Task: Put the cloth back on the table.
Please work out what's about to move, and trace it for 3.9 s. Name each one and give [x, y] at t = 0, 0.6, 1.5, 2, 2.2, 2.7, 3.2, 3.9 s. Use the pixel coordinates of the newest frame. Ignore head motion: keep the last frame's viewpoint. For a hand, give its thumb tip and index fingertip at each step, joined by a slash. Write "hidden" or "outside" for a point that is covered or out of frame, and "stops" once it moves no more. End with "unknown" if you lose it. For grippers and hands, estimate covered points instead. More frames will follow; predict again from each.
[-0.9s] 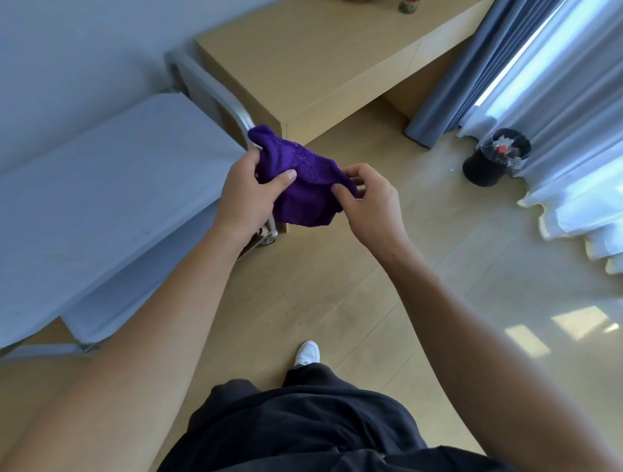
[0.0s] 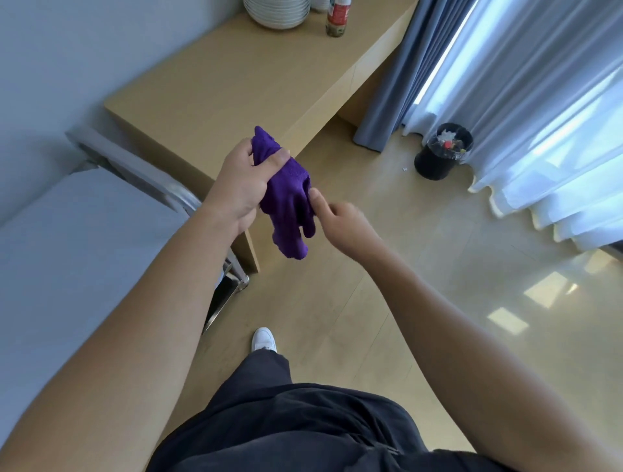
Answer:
purple cloth: [284, 193] [295, 157] [311, 118] [278, 100] [259, 98] [204, 105] [201, 116] [189, 94]
left hand: [288, 152]/[282, 155] [285, 147]/[285, 122] [299, 101]/[297, 61] [256, 79]/[250, 77] [231, 73]/[225, 76] [170, 83]/[157, 83] [193, 117]/[166, 106] [187, 91]/[163, 85]
right hand: [311, 190]/[321, 222] [306, 142]/[312, 145] [316, 116]/[304, 103] [285, 85]/[289, 79] [265, 83]/[264, 69] [216, 81]/[204, 61] [215, 101]/[199, 93] [204, 79]/[200, 76]

